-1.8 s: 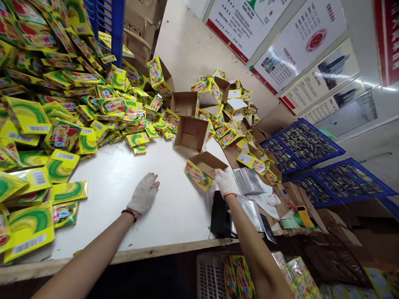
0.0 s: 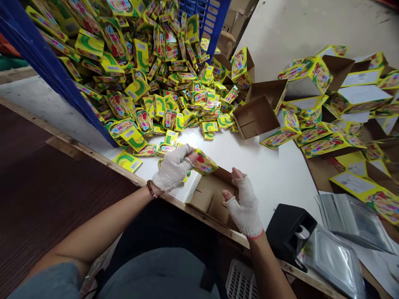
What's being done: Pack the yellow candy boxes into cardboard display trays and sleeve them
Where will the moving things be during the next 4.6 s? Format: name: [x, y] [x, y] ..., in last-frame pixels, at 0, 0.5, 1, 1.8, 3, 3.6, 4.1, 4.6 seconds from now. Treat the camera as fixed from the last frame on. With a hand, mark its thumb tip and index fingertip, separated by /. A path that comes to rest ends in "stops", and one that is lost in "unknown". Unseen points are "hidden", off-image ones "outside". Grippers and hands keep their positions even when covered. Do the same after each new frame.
yellow candy box: [203, 161] [200, 199] stops
yellow candy box: hidden [167, 168] [181, 175] [203, 186] [206, 184] stops
yellow candy box: hidden [180, 170] [181, 171] [181, 172] [207, 175] [204, 176] hidden hidden
yellow candy box: hidden hidden hidden hidden [181, 168] [181, 168] [184, 164] [198, 160]
left hand: [196, 155]/[195, 158] [170, 181]/[170, 157] unknown
right hand: [223, 191]/[227, 171] [205, 198]/[201, 196] [209, 183]/[207, 178] [207, 184]/[205, 182] [212, 176]/[208, 171] [207, 185]/[201, 175] unknown

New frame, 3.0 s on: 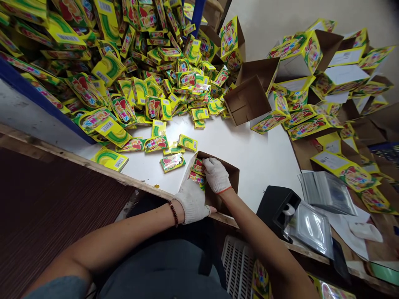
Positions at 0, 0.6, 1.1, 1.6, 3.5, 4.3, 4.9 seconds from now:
yellow candy box: [172, 162] [172, 162] [175, 158] [190, 152] [216, 201] stops
yellow candy box: [173, 150] [173, 150] hidden hidden [217, 184] stops
yellow candy box: [155, 144] [155, 144] [155, 144] hidden hidden [236, 158] [223, 174]
left hand: [216, 210]/[196, 200] [216, 209]/[196, 200] [187, 164]/[191, 155] [206, 169]/[212, 154] unknown
right hand: [205, 167]/[201, 162] [200, 177]/[193, 168] unknown

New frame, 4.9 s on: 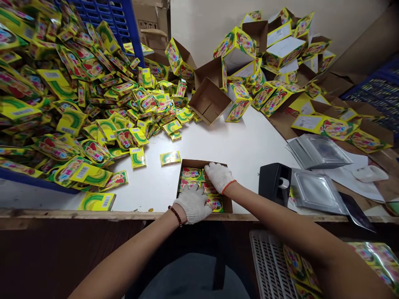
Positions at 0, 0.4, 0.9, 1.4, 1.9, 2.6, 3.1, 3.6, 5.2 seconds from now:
yellow candy box: [170, 158] [170, 158] [165, 156] [194, 194] [185, 207] [187, 204] stops
yellow candy box: [98, 202] [98, 202] [98, 202] [106, 202] [148, 195] [187, 184] stops
yellow candy box: [90, 174] [90, 174] [90, 174] [90, 174] [90, 174] [104, 178] [165, 174] [188, 170] hidden
yellow candy box: [115, 180] [115, 180] [115, 180] [115, 180] [115, 180] [115, 180] [115, 180] [111, 179] [187, 173]
left hand: [214, 205]/[206, 201] [211, 203]/[205, 202] [168, 162]/[168, 159] [121, 197]/[103, 193] [153, 204]/[135, 182] [104, 188]/[105, 176] [152, 175]/[153, 176] [145, 176]/[138, 170] [189, 187]/[183, 171]
right hand: [210, 173]/[207, 171] [207, 180]/[205, 178] [206, 178]/[200, 171] [196, 191]/[191, 188] [183, 193]/[182, 195] [187, 179]/[186, 180] [186, 169]/[184, 160] [194, 170]/[189, 163] [187, 178]/[189, 155]

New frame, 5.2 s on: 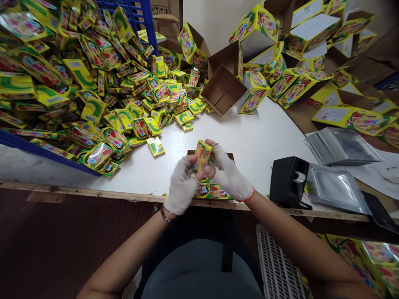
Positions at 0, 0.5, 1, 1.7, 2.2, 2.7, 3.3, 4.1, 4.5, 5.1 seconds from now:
yellow candy box: [203, 158] [221, 190] [222, 193] stops
yellow candy box: [155, 146] [159, 145] [162, 147] [207, 161] [222, 175] [222, 177] [222, 177] hidden hidden hidden
yellow candy box: hidden hidden hidden hidden hidden [142, 154] [202, 155] [220, 164] [220, 165] hidden
left hand: [204, 172]/[198, 158] [170, 153]/[161, 144] [157, 145]/[158, 149] [194, 153]/[209, 159] [155, 154]/[142, 143] [152, 162]/[141, 144] [196, 161]/[189, 156] [222, 195]/[213, 187] [223, 196]/[214, 189] [164, 156]/[157, 148]
right hand: [204, 163]/[205, 142] [224, 192]/[219, 189] [224, 195]/[217, 186] [213, 153]/[213, 138] [222, 171]/[215, 169] [220, 175]/[215, 172] [213, 159]/[214, 152] [220, 163]/[217, 162] [223, 166]/[218, 163] [220, 173]/[213, 167]

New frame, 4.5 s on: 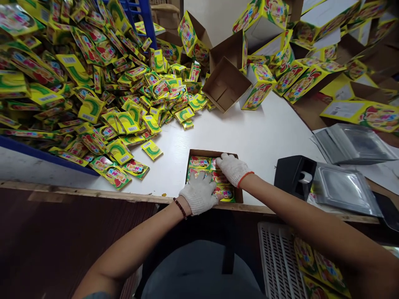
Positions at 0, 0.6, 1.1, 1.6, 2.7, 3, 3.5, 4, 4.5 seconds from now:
yellow candy box: [152, 150] [156, 151] [202, 177] [194, 190] [197, 191] [197, 191] [197, 191] [197, 191] hidden
yellow candy box: [136, 169] hidden hidden [167, 165] [196, 173] [194, 175] [194, 175] [194, 175] hidden
yellow candy box: [120, 152] [120, 152] [120, 152] [120, 152] [146, 156] [197, 153] [195, 160] [194, 162] hidden
yellow candy box: [117, 177] [117, 177] [117, 177] [117, 177] [117, 177] [117, 177] [119, 182] [167, 168] [214, 168]
left hand: [222, 197]/[214, 189] [162, 156]/[154, 148] [154, 175]/[157, 160] [169, 172]/[166, 157] [156, 154]/[146, 143] [189, 167]/[182, 148] [112, 185]/[123, 178] [172, 177]/[165, 158] [214, 172]/[204, 156]
right hand: [223, 165]/[218, 162] [219, 172]/[213, 166] [205, 172]/[197, 170] [196, 183]/[194, 187] [196, 166]/[195, 165] [201, 150]/[204, 148] [199, 163]/[198, 154] [197, 168]/[195, 164] [212, 164]/[214, 153]

